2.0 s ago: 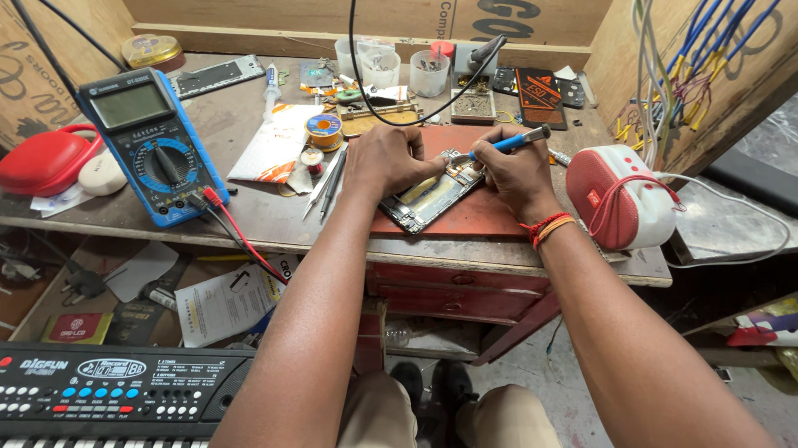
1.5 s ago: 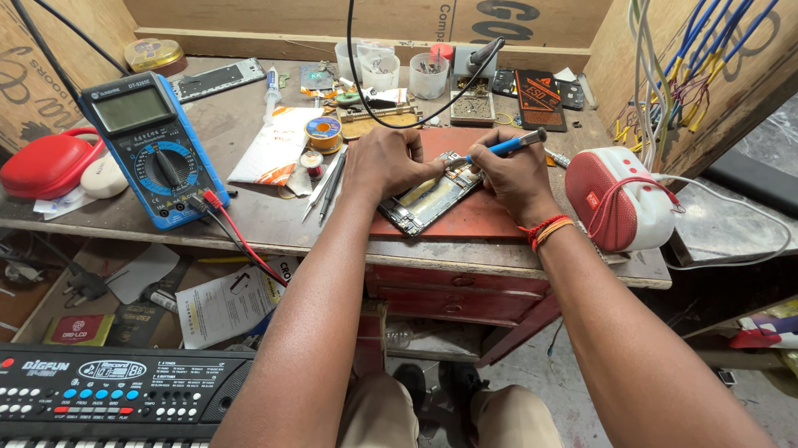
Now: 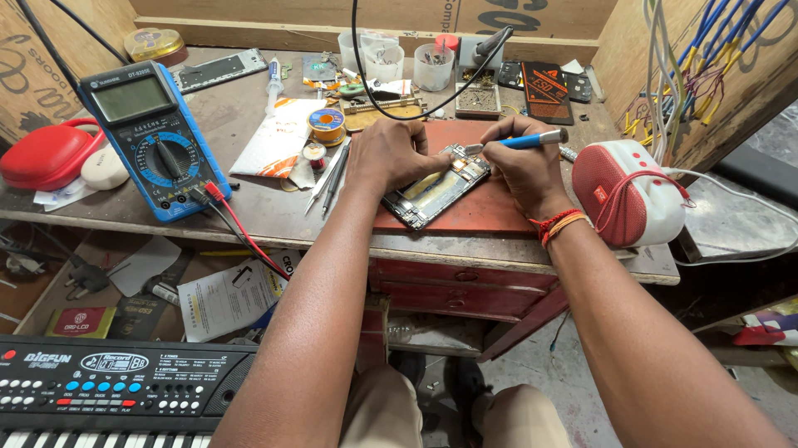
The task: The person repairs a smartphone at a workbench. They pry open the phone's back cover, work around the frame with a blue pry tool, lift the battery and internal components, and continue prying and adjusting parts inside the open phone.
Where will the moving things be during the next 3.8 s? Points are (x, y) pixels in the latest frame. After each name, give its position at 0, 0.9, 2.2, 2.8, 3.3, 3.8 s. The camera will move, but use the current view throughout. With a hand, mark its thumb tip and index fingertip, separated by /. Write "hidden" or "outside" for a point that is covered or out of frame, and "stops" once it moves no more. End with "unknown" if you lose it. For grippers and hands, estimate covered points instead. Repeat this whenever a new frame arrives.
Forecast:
blue-handled pry tool: (519, 142) (519, 142) (514, 130) (508, 124) (485, 146) hidden
left hand: (448, 162)/(416, 162) (449, 165)/(415, 162) (451, 158)/(415, 161) (462, 162)/(420, 153) (460, 210)/(415, 148) (454, 203)/(416, 152)
right hand: (485, 147)/(484, 143) (482, 148)/(484, 147) (486, 122)/(487, 126) (508, 108)/(508, 110) (512, 130)/(507, 120) (469, 147)/(477, 145)

